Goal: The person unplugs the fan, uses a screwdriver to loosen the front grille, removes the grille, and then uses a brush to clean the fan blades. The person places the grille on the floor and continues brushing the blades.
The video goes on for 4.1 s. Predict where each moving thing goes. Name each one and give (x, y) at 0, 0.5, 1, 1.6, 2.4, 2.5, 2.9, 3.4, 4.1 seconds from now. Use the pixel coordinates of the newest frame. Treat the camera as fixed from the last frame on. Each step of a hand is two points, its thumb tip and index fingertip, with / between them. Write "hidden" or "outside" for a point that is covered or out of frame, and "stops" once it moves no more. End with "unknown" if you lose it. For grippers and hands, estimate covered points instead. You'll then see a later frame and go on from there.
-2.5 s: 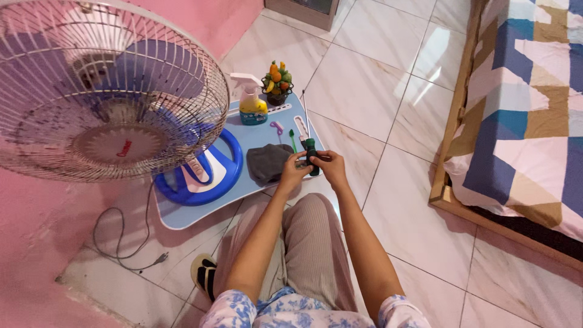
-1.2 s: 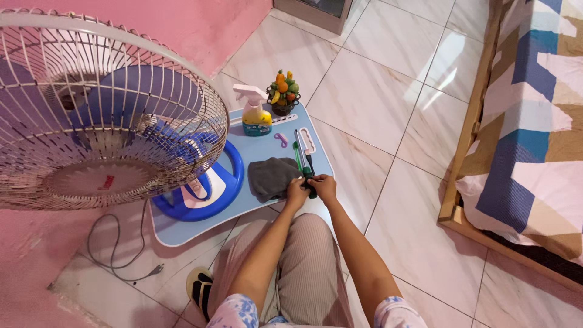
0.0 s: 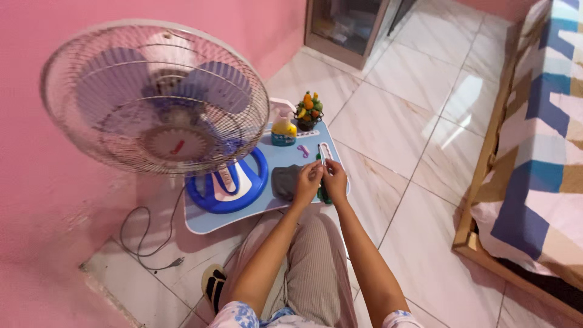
round wire front fan grille: (173, 143) (173, 143) (173, 143) (173, 143) (179, 151) (179, 150) (179, 151) (179, 153) (185, 150)
left hand: (321, 168)/(320, 160) (261, 138)/(259, 122) (144, 133)/(125, 107) (82, 104)/(54, 90) (101, 108)/(61, 100) (99, 108)/(59, 102) (94, 108)/(59, 102) (93, 107)/(63, 104) (83, 122)/(72, 114)
right hand: (321, 164)/(326, 157) (289, 127)/(294, 112) (227, 114)/(236, 93) (207, 90)/(251, 53) (209, 86)/(252, 61) (209, 86)/(252, 61) (207, 88)/(249, 61) (206, 88)/(247, 66) (210, 80)/(249, 67)

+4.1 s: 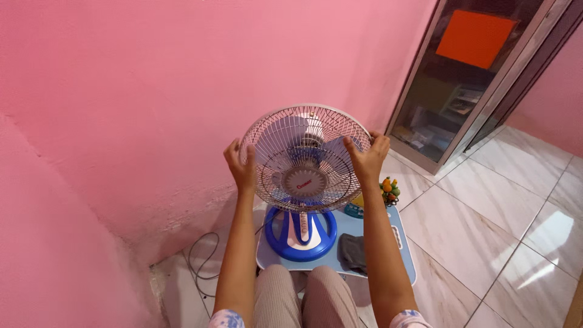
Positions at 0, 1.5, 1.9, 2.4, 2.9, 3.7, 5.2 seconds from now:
round wire front fan grille: (304, 182) (303, 182) (301, 184) (298, 192) (308, 181) (312, 187) (305, 232)
left hand: (251, 146)/(239, 140) (270, 190)/(260, 186) (267, 191)/(254, 186) (260, 196)/(251, 193) (253, 180)/(242, 169) (241, 172)/(225, 160) (236, 220)/(225, 203)
right hand: (345, 139)/(367, 138) (322, 133)/(351, 123) (323, 137)/(351, 123) (343, 145)/(352, 123) (366, 150)/(389, 127) (383, 171)/(389, 159) (381, 234)/(388, 209)

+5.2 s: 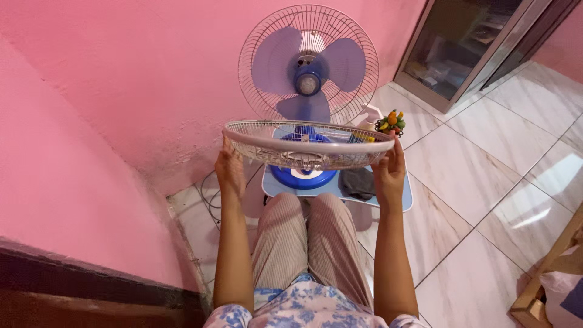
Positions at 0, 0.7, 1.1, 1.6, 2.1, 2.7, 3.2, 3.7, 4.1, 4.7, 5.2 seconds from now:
round wire front fan grille: (308, 155) (305, 167) (305, 166) (304, 163) (303, 162) (317, 157) (346, 161) (397, 173) (439, 192) (500, 221) (521, 222)
left hand: (240, 146)/(228, 131) (237, 164)/(228, 147) (234, 166)/(228, 148) (229, 170)/(225, 155) (229, 170)/(227, 158) (243, 165)/(240, 153) (268, 161)/(266, 148) (316, 158)/(315, 144) (353, 164)/(355, 150) (411, 174)/(414, 162) (436, 171)/(439, 160)
right hand: (384, 157)/(393, 133) (395, 171)/(395, 149) (389, 173)/(388, 155) (383, 173)/(388, 152) (379, 174)/(384, 157) (395, 175)/(403, 158) (429, 190)/(438, 174) (487, 224)/(500, 209) (536, 261)/(551, 249) outside outside

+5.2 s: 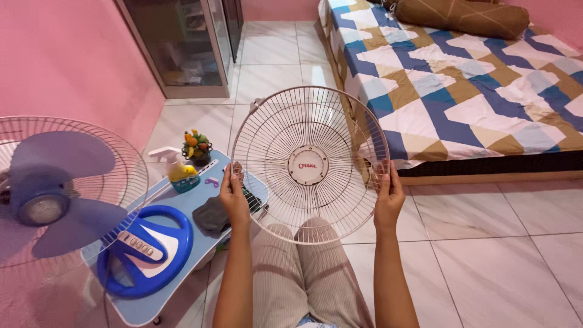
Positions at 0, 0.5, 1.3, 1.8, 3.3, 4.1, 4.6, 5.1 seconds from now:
round wire front fan grille: (308, 165) (320, 156) (318, 163) (317, 176) (315, 186) stops
left hand: (234, 176)/(230, 165) (255, 156)/(252, 148) (273, 150)/(271, 145) (277, 164)/(276, 158) (286, 172)/(278, 165) (300, 156)/(293, 153) (281, 157)/(277, 151) (250, 180)/(252, 178)
right hand: (386, 174)/(390, 162) (388, 160)/(393, 151) (364, 157)/(368, 153) (354, 164)/(358, 161) (348, 176)/(353, 171) (340, 161)/(341, 155) (309, 152)/(309, 147) (266, 170)/(265, 168)

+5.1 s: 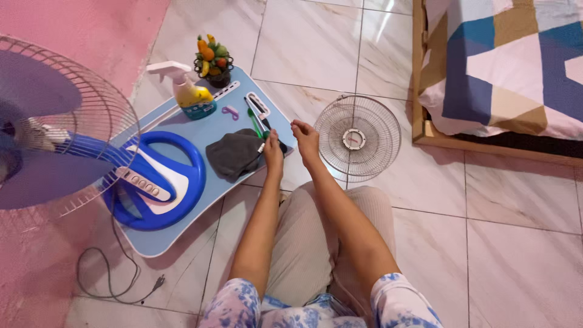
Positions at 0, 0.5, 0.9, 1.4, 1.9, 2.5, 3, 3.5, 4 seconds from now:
black brush with pink bristles: (271, 130) (271, 130) (269, 131) (272, 131) (278, 122) (281, 113) (265, 139) (201, 177) (129, 239)
left hand: (272, 133)/(275, 128) (259, 134)/(283, 131) (254, 139)/(274, 136) (257, 140)/(275, 138) (273, 139)/(276, 135) (275, 143)/(275, 135) (267, 163)/(266, 154) (227, 188)/(226, 178) (176, 236)/(172, 224)
right hand: (293, 125)/(292, 120) (280, 136)/(281, 133) (276, 144)/(279, 141) (278, 145)/(282, 144) (277, 136)/(277, 137) (285, 135)/(285, 134) (276, 160)/(276, 154) (236, 185)/(235, 177) (184, 228)/(184, 220)

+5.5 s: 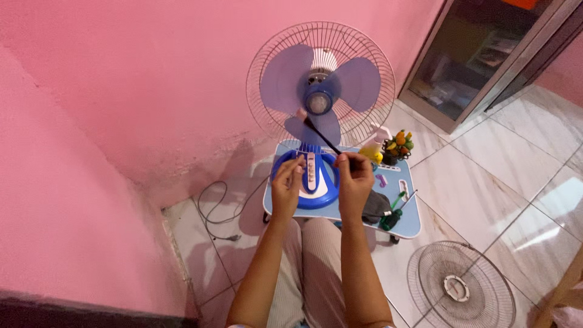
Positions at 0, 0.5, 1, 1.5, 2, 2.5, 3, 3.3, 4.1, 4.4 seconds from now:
black brush with pink bristles: (323, 138) (343, 108) (340, 106) (339, 107) (344, 111) (338, 113) (335, 110) (336, 110) (337, 111) (333, 112)
left hand: (300, 167)/(303, 157) (291, 124)/(286, 109) (281, 124)/(262, 110) (282, 131)/(264, 117) (283, 140)/(257, 128) (288, 143)/(261, 131) (288, 144)/(263, 132) (288, 145)/(265, 130) stops
right hand: (343, 155)/(344, 155) (356, 116)/(355, 109) (350, 114)/(347, 107) (346, 120)/(345, 114) (353, 117)/(349, 112) (346, 123)/(344, 117) (340, 126)/(339, 120) (341, 128)/(339, 122) (342, 130)/(341, 123) (337, 130)/(335, 123)

